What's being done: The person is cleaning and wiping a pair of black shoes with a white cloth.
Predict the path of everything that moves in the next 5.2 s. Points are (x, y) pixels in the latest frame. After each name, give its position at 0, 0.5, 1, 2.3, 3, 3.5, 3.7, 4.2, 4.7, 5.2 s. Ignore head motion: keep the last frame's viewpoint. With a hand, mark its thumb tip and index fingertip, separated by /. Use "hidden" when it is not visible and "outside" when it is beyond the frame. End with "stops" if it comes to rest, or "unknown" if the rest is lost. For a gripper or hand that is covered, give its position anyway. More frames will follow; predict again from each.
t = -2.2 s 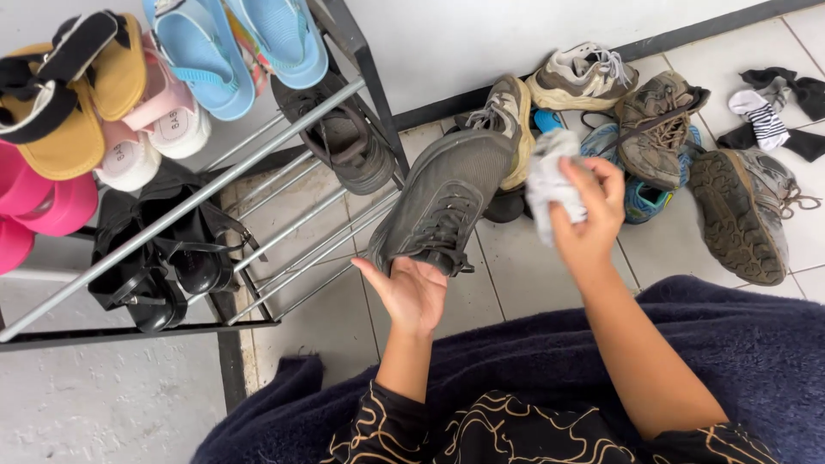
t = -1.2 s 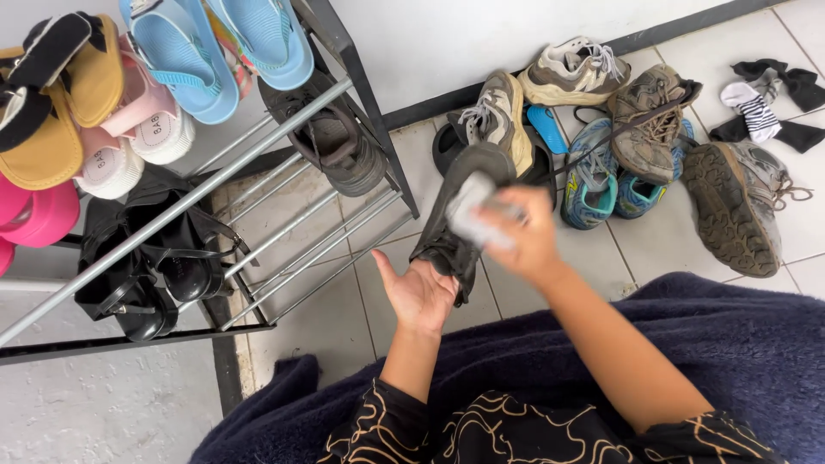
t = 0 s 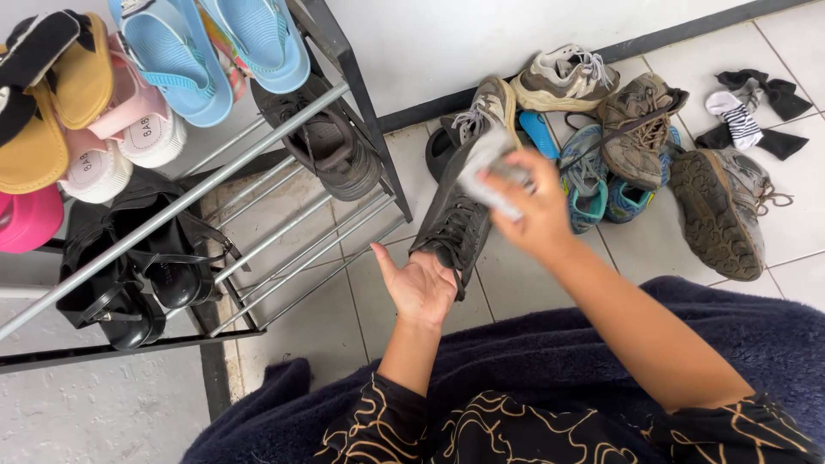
black lace-up sneaker: (462, 213) (467, 217) (472, 213) (447, 209) (424, 197) (418, 201) (424, 205) (440, 208) (458, 225) (473, 217)
white cloth: (490, 174) (507, 154) (458, 213) (470, 218) (434, 274) (473, 307) (458, 214) (500, 273) (473, 180) (504, 268)
left hand: (369, 236)/(449, 217) (373, 249)/(448, 245) (386, 254)/(452, 225) (360, 266)/(434, 224) (363, 263)/(415, 249) (348, 260)/(406, 219) (360, 261)/(419, 221) (369, 247)/(424, 216) (394, 252)/(447, 237) (399, 243)/(457, 228)
right hand: (499, 204)/(485, 176) (515, 182)/(497, 152) (479, 243)/(454, 223) (485, 251)/(469, 226) (460, 298)/(431, 272) (494, 321)/(461, 297) (466, 262)/(445, 224) (511, 304)/(499, 281) (474, 190)/(480, 145) (499, 271)/(502, 239)

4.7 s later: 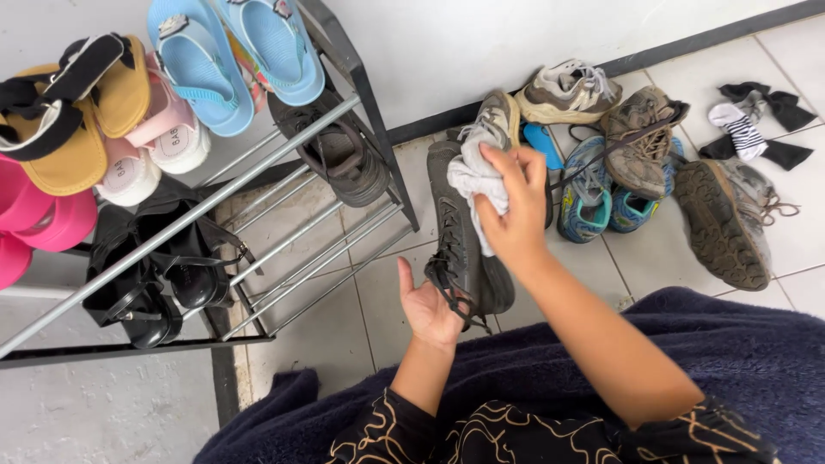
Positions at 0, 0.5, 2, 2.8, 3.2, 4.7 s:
black lace-up sneaker: (462, 232) (477, 224) (432, 217) (454, 217) (472, 234) (438, 243)
white cloth: (477, 187) (508, 274) (475, 286) (547, 226) (568, 167) (499, 206)
left hand: (399, 258)/(451, 244) (404, 250)/(461, 235) (380, 250)/(423, 228) (394, 250)/(450, 233) (412, 267)/(469, 252) (485, 297)/(473, 249)
right hand: (478, 197)/(483, 153) (503, 277)/(506, 246) (480, 316)/(464, 287) (538, 255)/(540, 222) (551, 195)/(558, 158) (511, 240)/(496, 209)

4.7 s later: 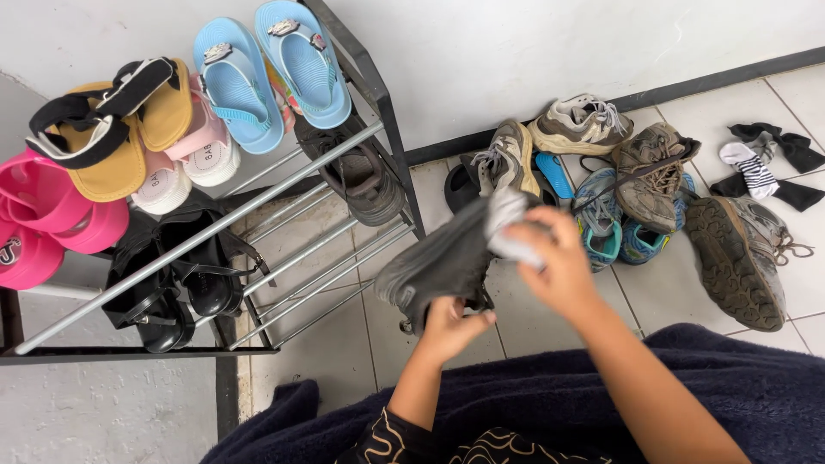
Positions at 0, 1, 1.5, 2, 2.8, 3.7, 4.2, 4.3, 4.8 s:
black lace-up sneaker: (449, 262) (467, 233) (463, 238) (468, 241) (486, 239) (472, 233) (468, 234) (466, 237) (488, 234)
white cloth: (512, 228) (561, 238) (516, 269) (519, 271) (475, 259) (510, 234) (509, 232) (529, 225) (460, 278)
left hand: (495, 317)/(484, 269) (390, 276)/(449, 247) (406, 291)/(449, 255) (407, 289)/(455, 258) (411, 283)/(469, 258) (398, 279)/(457, 255) (401, 287)/(462, 266) (392, 279)/(460, 254) (396, 278)/(459, 253)
right hand: (522, 262)/(509, 231) (577, 233)/(575, 180) (530, 285)/(494, 228) (533, 288)/(512, 239) (476, 295)/(462, 275) (517, 268)/(495, 247) (510, 268)/(491, 245) (530, 252)/(516, 231) (467, 312)/(451, 291)

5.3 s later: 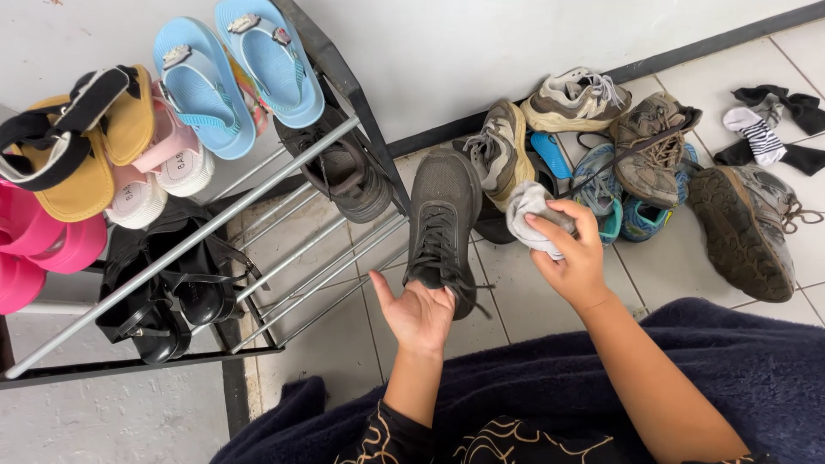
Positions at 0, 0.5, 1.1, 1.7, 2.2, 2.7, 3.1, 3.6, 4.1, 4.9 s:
black lace-up sneaker: (443, 229) (479, 243) (472, 243) (472, 244) (466, 226) (470, 257) (461, 251) (447, 271) (447, 271) (433, 261)
white cloth: (535, 219) (492, 244) (500, 237) (507, 236) (453, 268) (558, 200) (442, 283) (479, 249) (512, 218) (447, 301)
left hand: (371, 267)/(429, 239) (429, 270)/(462, 258) (428, 269)/(459, 255) (432, 274)/(459, 261) (397, 268)/(450, 248) (479, 312)/(478, 289) (501, 318)/(497, 284) (502, 321)/(498, 292) (506, 319)/(489, 276) (498, 309)/(487, 275)
right hand: (539, 243)/(531, 218) (498, 275)/(492, 252) (499, 270)/(492, 245) (507, 255)/(509, 224) (470, 293)/(454, 267) (564, 211)/(570, 175) (461, 312)/(434, 292) (484, 279)/(468, 243) (520, 240)/(512, 209) (457, 339)/(429, 325)

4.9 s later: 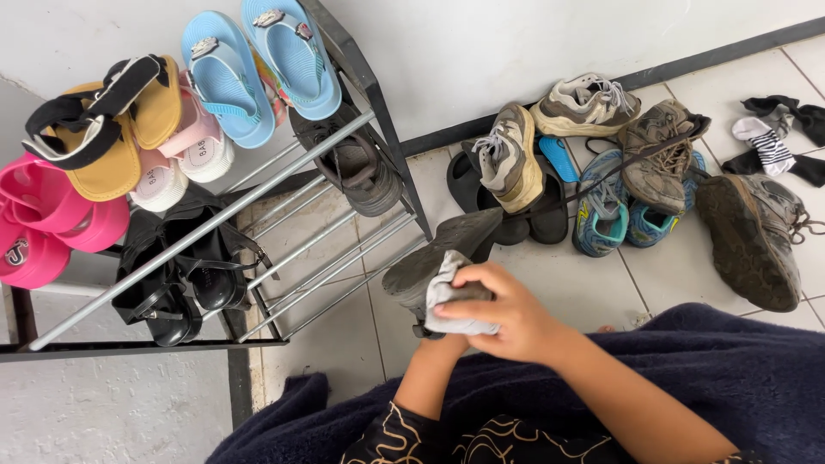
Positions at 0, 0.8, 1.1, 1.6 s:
black lace-up sneaker: (441, 260) (448, 271) (445, 267) (439, 279)
white cloth: (456, 298) (502, 241) (532, 229) (535, 231)
left hand: (504, 311)/(495, 276) (511, 324)/(492, 276) (510, 319)/(475, 268) (506, 336)/(480, 286)
right hand: (465, 336)/(439, 321) (516, 272)/(504, 239) (538, 252)/(524, 222) (527, 255)/(530, 220)

